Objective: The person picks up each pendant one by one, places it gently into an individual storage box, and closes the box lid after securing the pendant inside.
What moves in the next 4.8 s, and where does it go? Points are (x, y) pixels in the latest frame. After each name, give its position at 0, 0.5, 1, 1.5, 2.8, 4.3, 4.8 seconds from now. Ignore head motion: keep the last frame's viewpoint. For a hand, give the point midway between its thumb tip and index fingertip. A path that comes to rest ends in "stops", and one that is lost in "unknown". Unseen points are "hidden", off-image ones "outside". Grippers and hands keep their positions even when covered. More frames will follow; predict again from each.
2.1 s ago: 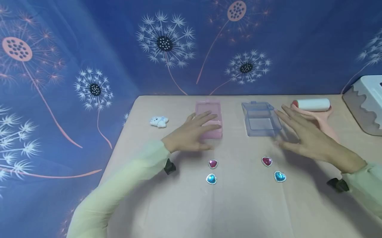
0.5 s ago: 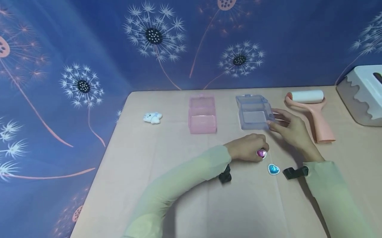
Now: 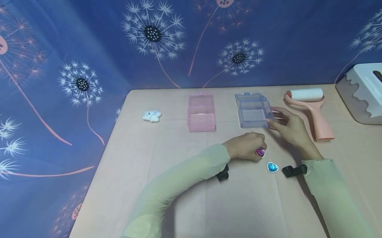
pink heart pendant: (260, 152) (258, 139) (254, 112) (255, 114) (252, 117) stops
left hand: (264, 157) (265, 143) (261, 116) (262, 116) (258, 120) (281, 175) (277, 174)

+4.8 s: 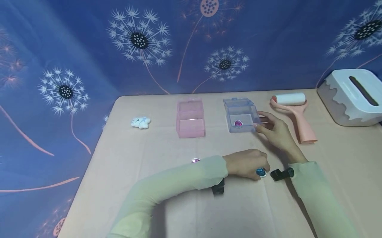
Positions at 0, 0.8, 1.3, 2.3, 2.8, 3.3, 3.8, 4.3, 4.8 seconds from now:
blue heart pendant: (261, 173) (252, 113) (248, 117) (248, 117) (247, 122) stops
left hand: (265, 178) (262, 116) (255, 119) (256, 121) (240, 124) (203, 149) (206, 163) (202, 166) (202, 165)
right hand: (260, 118) (262, 118) (261, 118) (260, 118) (262, 117) (241, 110) (203, 118) stops

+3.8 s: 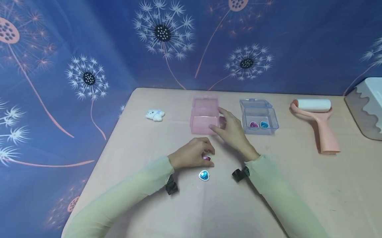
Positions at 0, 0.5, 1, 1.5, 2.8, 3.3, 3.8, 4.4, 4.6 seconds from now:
pink heart pendant: (207, 159) (205, 159) (206, 159) (206, 156) (208, 118) (211, 122) (211, 125) stops
left hand: (217, 162) (213, 164) (213, 164) (214, 159) (213, 121) (217, 124) (216, 125) (214, 123) (214, 141)

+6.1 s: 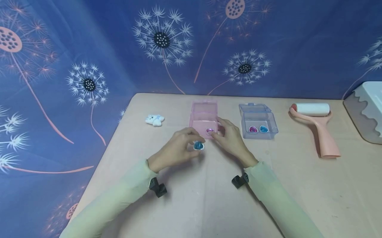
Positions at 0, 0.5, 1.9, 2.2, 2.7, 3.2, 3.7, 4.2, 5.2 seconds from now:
blue heart pendant: (198, 145) (200, 119) (202, 128) stops
left hand: (206, 148) (208, 121) (208, 128) (208, 128) (197, 101) (193, 101) (195, 91) (196, 97) (195, 125)

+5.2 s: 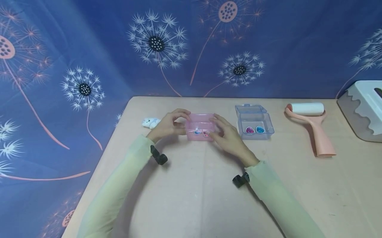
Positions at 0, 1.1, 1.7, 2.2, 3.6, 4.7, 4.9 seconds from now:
left hand: (192, 127) (193, 128) (201, 115) (231, 97) (244, 103) (252, 103) (252, 110)
right hand: (213, 126) (214, 128) (223, 115) (266, 109) (273, 128) stops

